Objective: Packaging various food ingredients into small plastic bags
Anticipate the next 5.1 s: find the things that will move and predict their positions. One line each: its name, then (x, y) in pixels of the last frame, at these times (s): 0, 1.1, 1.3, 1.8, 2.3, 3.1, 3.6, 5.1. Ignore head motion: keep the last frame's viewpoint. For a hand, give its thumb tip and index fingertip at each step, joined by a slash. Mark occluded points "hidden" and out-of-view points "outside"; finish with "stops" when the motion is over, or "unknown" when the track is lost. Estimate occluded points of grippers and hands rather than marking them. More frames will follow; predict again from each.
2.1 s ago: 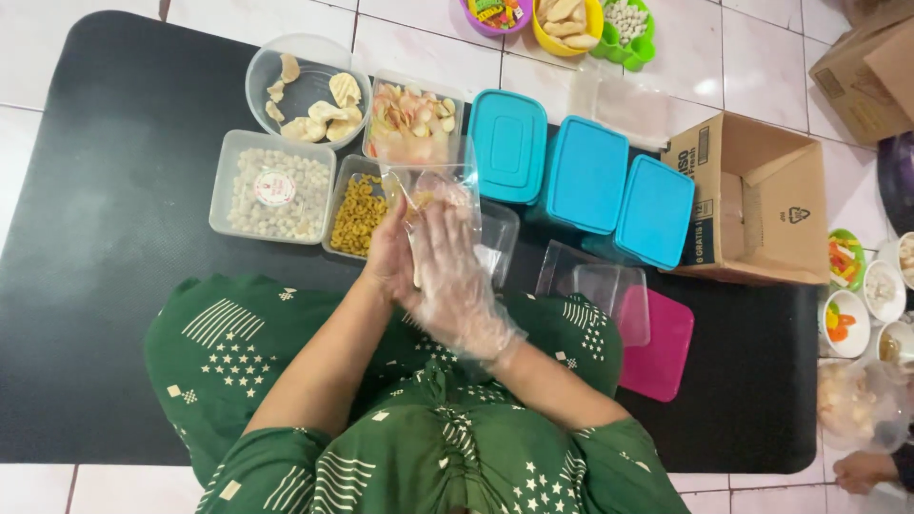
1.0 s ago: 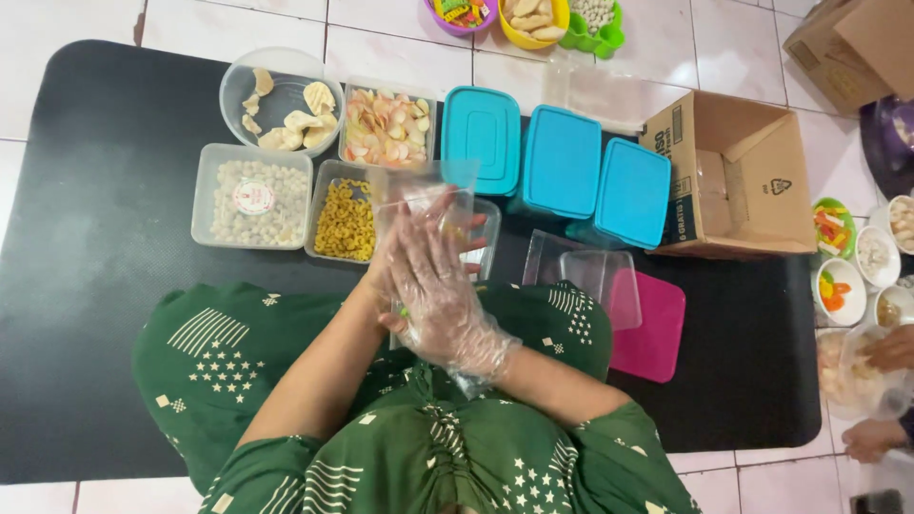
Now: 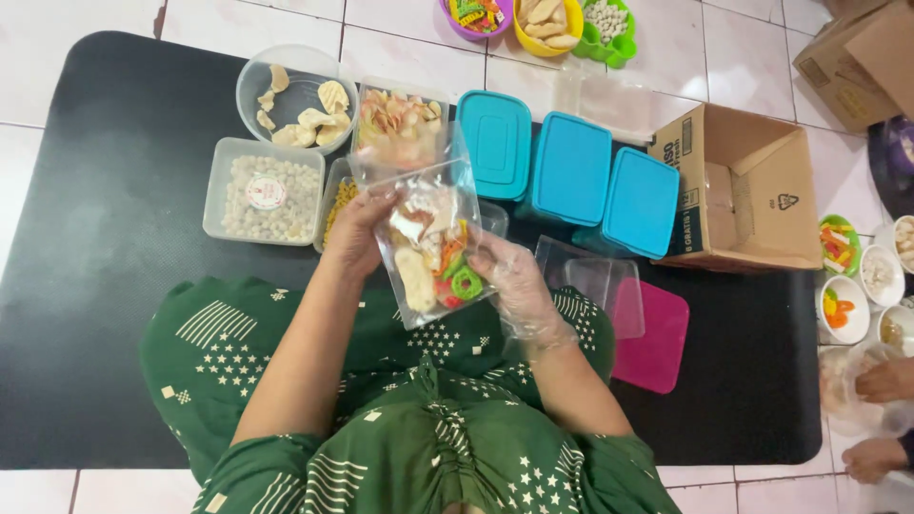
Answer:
clear plastic bag filled with mixed ingredients: (426, 236) (432, 221) (428, 226) (432, 189) (506, 207) (782, 148) (740, 160) (701, 176)
left hand: (401, 194)/(398, 190) (368, 173)/(401, 147) (354, 157)/(375, 145) (439, 203)/(430, 183) (495, 211)/(501, 198) (592, 182)/(589, 159) (594, 210)/(596, 196) (388, 223)/(388, 233)
right hand: (464, 256)/(461, 230) (455, 180)/(455, 169) (452, 246)/(452, 237) (482, 205)/(477, 210) (540, 236)/(536, 176) (786, 162)/(806, 153) (746, 170)/(736, 171) (593, 242)/(590, 247)

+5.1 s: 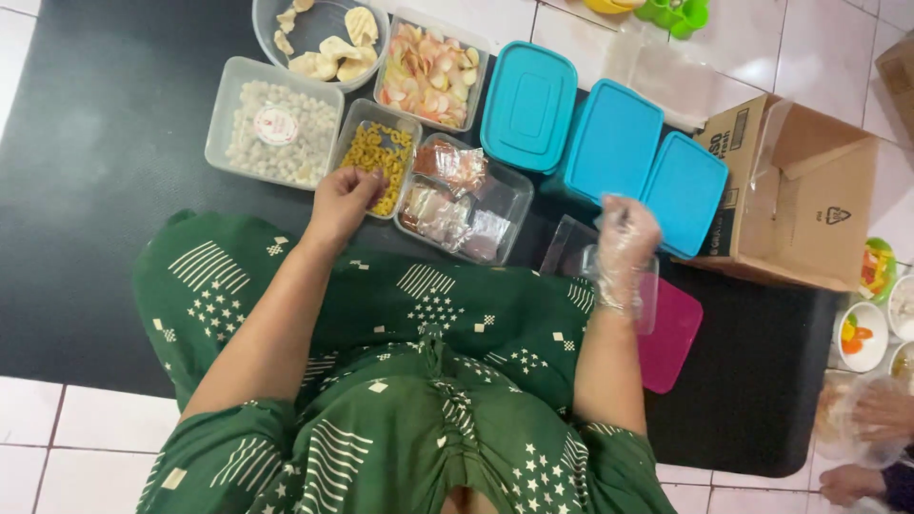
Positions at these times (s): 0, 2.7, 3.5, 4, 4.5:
clear container of seasoning sachets: (463, 200) (463, 200) (451, 194) stops
left hand: (382, 175)/(382, 187) (384, 204)/(365, 189) (384, 228)/(378, 218) (381, 225)/(375, 222) (403, 224)/(398, 198)

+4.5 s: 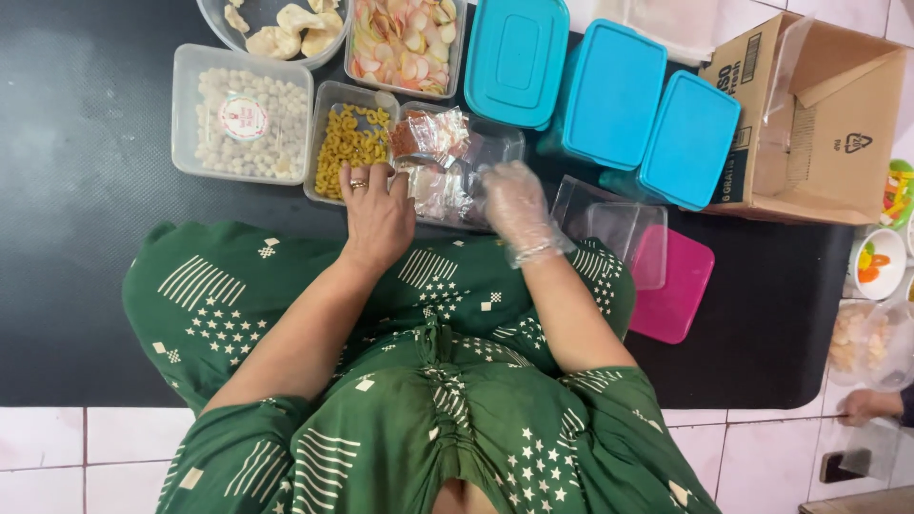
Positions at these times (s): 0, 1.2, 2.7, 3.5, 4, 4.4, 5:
small clear plastic bag: (483, 193) (510, 197) (493, 198) (485, 200) (482, 203) (467, 197) (457, 202)
left hand: (406, 204)/(402, 178) (507, 216)/(512, 190) (487, 194)/(481, 187) (499, 216)/(494, 216) (484, 219)/(483, 213) (470, 213)/(472, 209) (458, 250)/(460, 191)
right hand: (483, 191)/(484, 185) (520, 178)/(525, 190) (512, 190)/(511, 199) (500, 206)/(499, 208) (485, 212)/(478, 211) (481, 205)/(474, 202) (460, 221)/(456, 224)

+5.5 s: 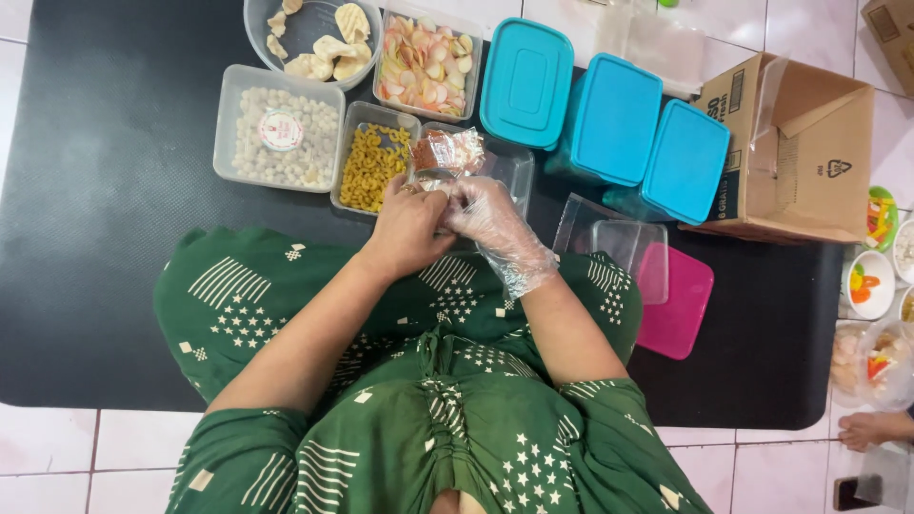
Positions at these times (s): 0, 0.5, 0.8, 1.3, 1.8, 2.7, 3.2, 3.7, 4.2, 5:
small clear plastic bag: (440, 193) (422, 191) (394, 181) (346, 163) (325, 154) (345, 158) (346, 157) (371, 161) (389, 162) (391, 165)
left hand: (452, 239)/(437, 219) (427, 210)/(411, 197) (415, 208)/(411, 188) (372, 168)/(358, 160) (359, 155)/(326, 126) (375, 165)/(343, 143) (378, 166)/(348, 143) (386, 167)/(364, 153) (396, 175)/(379, 157) (393, 173)/(381, 158)
right hand: (447, 215)/(451, 211) (423, 211)/(420, 195) (405, 207)/(414, 206) (407, 165)/(419, 159) (372, 188)/(367, 176) (373, 179)/(379, 181) (375, 183)/(376, 184) (384, 152)/(390, 133) (384, 156)/(376, 142) (386, 155)/(373, 149)

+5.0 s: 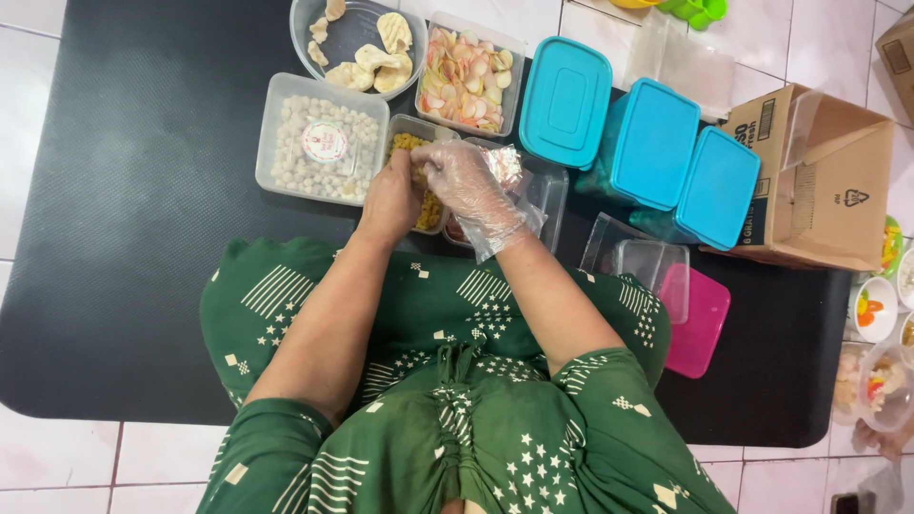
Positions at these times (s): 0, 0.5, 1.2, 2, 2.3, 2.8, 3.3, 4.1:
small clear plastic bag: (418, 174) (419, 173) (418, 174) (435, 172) (436, 174) (425, 185) (388, 165) (401, 170)
left hand: (420, 182)/(410, 167) (421, 180)/(413, 162) (420, 178)/(413, 157) (426, 185)/(425, 177) (422, 177)/(421, 172) (437, 207)/(432, 156) (409, 171)/(397, 155) (410, 178)/(404, 159)
right hand: (420, 166)/(408, 160) (427, 175)/(429, 176) (419, 178)/(420, 171) (453, 155)/(461, 151) (444, 160)/(455, 160) (426, 181)/(430, 187) (418, 191)/(418, 193) (419, 165)/(416, 159)

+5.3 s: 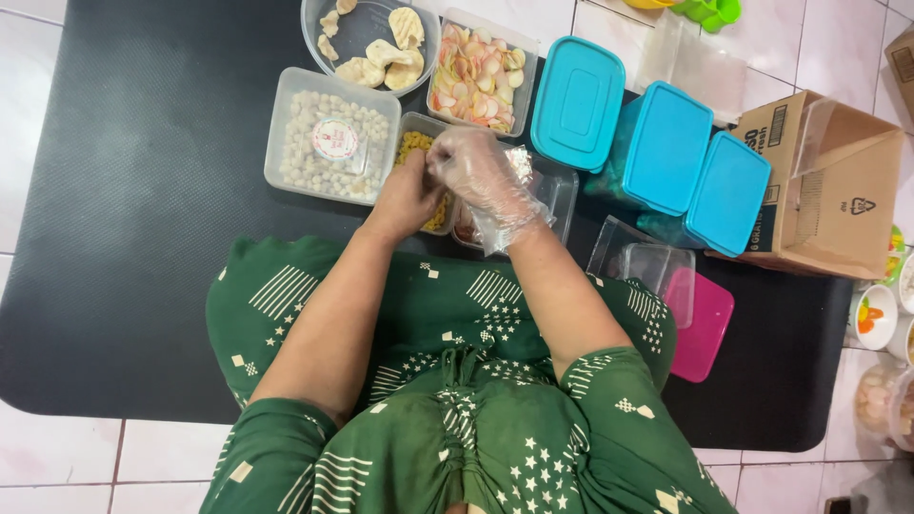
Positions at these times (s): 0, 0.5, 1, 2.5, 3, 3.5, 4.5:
small clear plastic bag: (430, 174) (399, 158) (405, 165) (429, 174) (431, 172) (440, 171) (397, 147)
left hand: (445, 185)/(428, 170) (418, 157)/(402, 142) (425, 166)/(409, 151) (435, 181)/(426, 164) (449, 189)/(436, 163) (447, 191)/(439, 164) (425, 149)/(399, 144)
right hand: (431, 160)/(428, 160) (401, 185)/(398, 176) (406, 180)/(406, 184) (429, 178)/(433, 174) (434, 173)/(440, 172) (452, 166)/(459, 170) (411, 206)/(408, 172)

